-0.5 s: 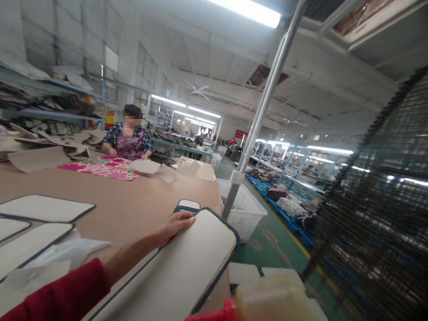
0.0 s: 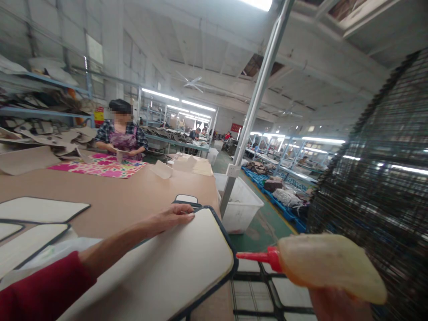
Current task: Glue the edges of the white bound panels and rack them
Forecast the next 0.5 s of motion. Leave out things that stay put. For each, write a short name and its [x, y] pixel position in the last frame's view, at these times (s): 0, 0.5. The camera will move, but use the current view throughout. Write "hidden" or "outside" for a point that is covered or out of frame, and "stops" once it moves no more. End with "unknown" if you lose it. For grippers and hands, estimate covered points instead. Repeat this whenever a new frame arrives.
white panel with dark binding: [164, 273] [174, 270]

